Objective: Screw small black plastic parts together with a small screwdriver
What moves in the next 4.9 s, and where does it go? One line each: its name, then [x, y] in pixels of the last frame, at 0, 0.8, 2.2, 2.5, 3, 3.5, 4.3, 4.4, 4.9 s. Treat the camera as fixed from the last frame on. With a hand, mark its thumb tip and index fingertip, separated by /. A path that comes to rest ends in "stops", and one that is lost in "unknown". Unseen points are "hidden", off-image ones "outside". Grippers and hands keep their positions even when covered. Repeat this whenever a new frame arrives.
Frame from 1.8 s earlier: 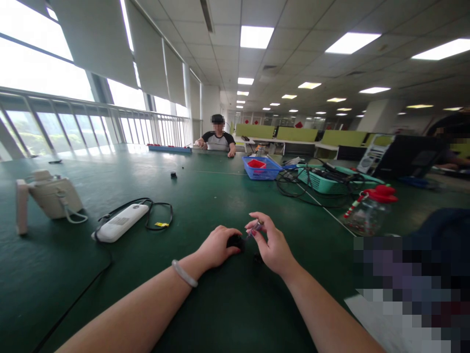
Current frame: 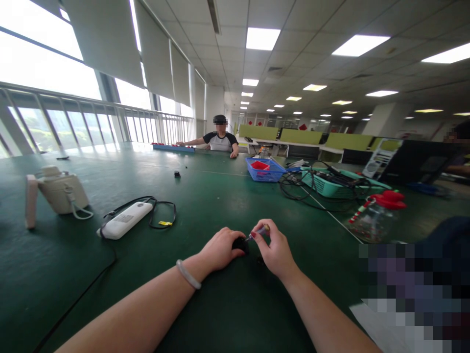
small clear-handled screwdriver: [258, 233] [278, 244] [274, 243] stops
black plastic housing: [239, 245] [237, 242] [162, 293] [161, 282] [161, 281] [159, 290] [164, 293] stops
black insert with metal terminals: [261, 262] [261, 262] hidden [143, 260] [156, 274] hidden hidden hidden hidden
flat black plastic cover: hidden [228, 241] hidden [137, 289] hidden hidden hidden hidden hidden
left hand: [244, 254]/[246, 237] [226, 237]/[234, 235] [161, 307]/[176, 297] [146, 266]/[155, 253] [155, 275]/[163, 265] [150, 293]/[162, 264] [159, 298]/[179, 277] [159, 297]/[179, 279] [157, 301]/[177, 277]
right hand: [254, 232]/[256, 231] [276, 219]/[276, 222] [277, 222]/[279, 222] [276, 221]/[278, 221] [273, 222]/[275, 221] stops

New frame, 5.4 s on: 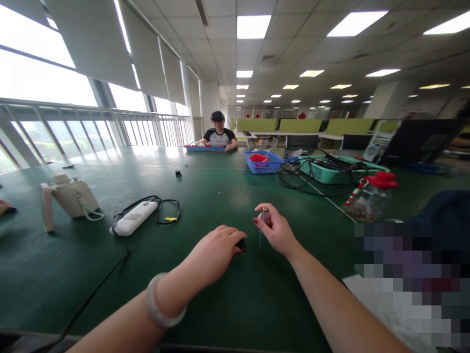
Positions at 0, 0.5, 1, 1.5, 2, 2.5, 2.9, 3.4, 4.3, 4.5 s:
small clear-handled screwdriver: [262, 224] [266, 216] [261, 221] [259, 226] [258, 233] [261, 229] [259, 231] [262, 226] [263, 221] [263, 220]
black plastic housing: [241, 245] [247, 234] [244, 233] [242, 231] stops
left hand: [237, 245]/[246, 239] [249, 240]/[252, 225] [249, 241]/[249, 229] [249, 237]/[248, 228] [246, 234]/[248, 225] [247, 235]/[247, 225] [249, 232]/[248, 225] [248, 234]/[247, 224] stops
right hand: [255, 218]/[256, 212] [258, 215]/[261, 212] [261, 214]/[262, 214] [253, 223]/[258, 229] [247, 231]/[253, 242] [256, 221]/[255, 234] [253, 226]/[253, 238] [261, 218]/[258, 230] [270, 207]/[274, 211] [271, 207]/[274, 211]

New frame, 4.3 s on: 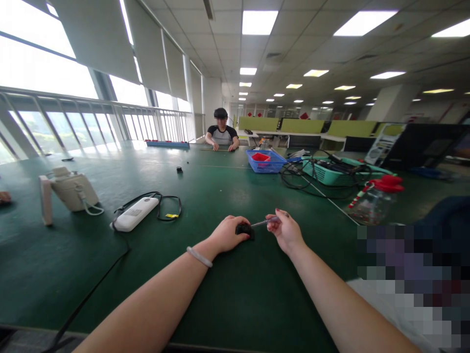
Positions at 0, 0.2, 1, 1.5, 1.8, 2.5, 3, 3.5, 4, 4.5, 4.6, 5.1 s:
small clear-handled screwdriver: [267, 222] [266, 221] [266, 222] [263, 225] [266, 228] [257, 230] [267, 221] [262, 221] [269, 219] [275, 219] [274, 220] [279, 217]
black plastic housing: [243, 229] [243, 229] [243, 229] [242, 231] [243, 232] [243, 232] [243, 232] [244, 231] [246, 230] [245, 233] [245, 233] [231, 241]
black insert with metal terminals: [250, 234] [249, 234] [249, 233] [250, 235] [257, 245] stops
left hand: [249, 237]/[251, 226] [249, 237]/[250, 226] [248, 238]/[250, 227] [249, 238]/[250, 227] [248, 240]/[251, 227] [248, 239]/[250, 229] [247, 240]/[251, 227] [248, 240]/[252, 228] [245, 229]/[255, 220] [230, 233]/[238, 227] [232, 232]/[237, 227] [268, 258]/[268, 235]
right hand: [275, 207]/[278, 212] [274, 208]/[278, 212] [275, 212]/[277, 215] [274, 208]/[276, 213] [270, 207]/[273, 213] [251, 227]/[251, 229] [267, 211]/[267, 214] [257, 216]/[256, 215] [278, 205]/[275, 207] [285, 204]/[284, 207] [285, 204]/[284, 207] [294, 204]/[293, 206]

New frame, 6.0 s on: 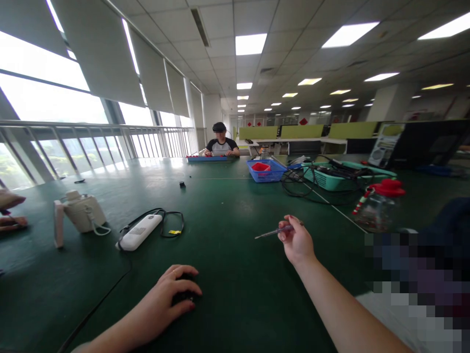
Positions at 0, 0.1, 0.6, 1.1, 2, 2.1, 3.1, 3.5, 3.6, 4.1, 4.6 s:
small clear-handled screwdriver: [277, 231] [275, 231] [274, 231] [274, 233] [273, 233] [273, 233] [271, 234] [270, 233] [270, 234] [274, 229] [242, 245]
black plastic housing: [184, 289] [182, 288] [175, 283] [175, 283] [175, 283] [175, 283] [176, 286] [177, 285] [189, 276] [243, 241] [237, 232]
black insert with metal terminals: [187, 298] [176, 302] [164, 265] [172, 270] hidden hidden hidden hidden hidden hidden hidden
flat black plastic cover: [188, 271] [183, 273] [155, 287] [155, 287] [155, 287] [155, 287] hidden hidden hidden hidden hidden
left hand: [192, 303]/[201, 297] [180, 304]/[189, 298] [163, 269]/[168, 259] [172, 269]/[181, 262] [154, 291]/[163, 266] [150, 292]/[161, 270] [161, 292]/[181, 275] [168, 293]/[181, 276] [182, 290]/[193, 273] [245, 244]/[249, 238] [243, 241]/[246, 228]
right hand: [287, 216]/[288, 218] [286, 216]/[286, 218] [284, 216]/[285, 218] [284, 216]/[284, 218] [282, 216]/[281, 218] [282, 216]/[281, 218] [280, 217]/[279, 218] [280, 217]/[279, 218] [280, 216]/[278, 218] [271, 222]/[271, 233] [238, 254]/[239, 249]

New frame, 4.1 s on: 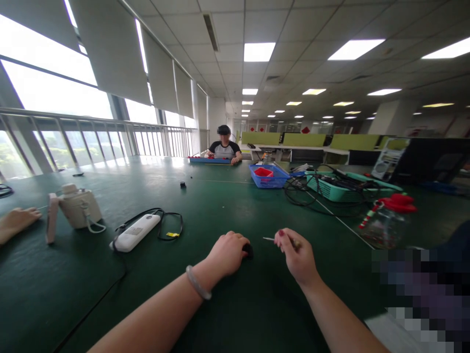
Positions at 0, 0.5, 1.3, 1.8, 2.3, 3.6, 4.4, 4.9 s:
small clear-handled screwdriver: [281, 240] [246, 256] [261, 261] [258, 268] [261, 264] [263, 256] [276, 243] [271, 248]
black plastic housing: [248, 251] [241, 242] [241, 244] [242, 244] [243, 243] [240, 242] [243, 247] [244, 249]
black insert with metal terminals: hidden hidden hidden hidden hidden [247, 242] [254, 250] [257, 261]
left hand: [247, 254]/[251, 247] [244, 250]/[248, 235] [247, 251]/[248, 239] [246, 251]/[249, 238] [246, 250]/[249, 239] [245, 251]/[248, 235] [246, 256]/[250, 240] [247, 257]/[250, 242]
right hand: [279, 232]/[277, 244] [242, 265]/[242, 259] [259, 262]/[256, 267] [254, 269]/[253, 274] [255, 263]/[254, 268] [257, 254]/[256, 260] [274, 230]/[272, 247] [263, 240]/[264, 252]

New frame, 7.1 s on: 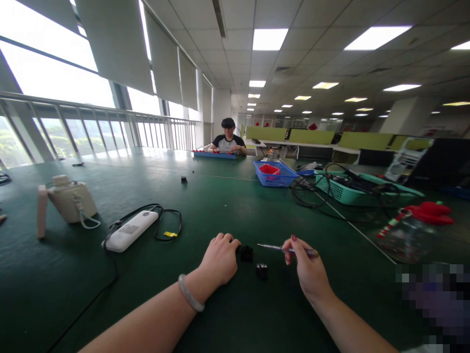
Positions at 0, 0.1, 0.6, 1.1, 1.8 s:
black insert with metal terminals: [261, 270] [261, 270] [261, 270] [265, 283] hidden
flat black plastic cover: [238, 251] [237, 252] [232, 260] [226, 268] hidden
left hand: [233, 252]/[241, 245] [235, 249]/[239, 246] [274, 290]/[267, 248] [277, 297]/[276, 277] [155, 344]/[172, 325]

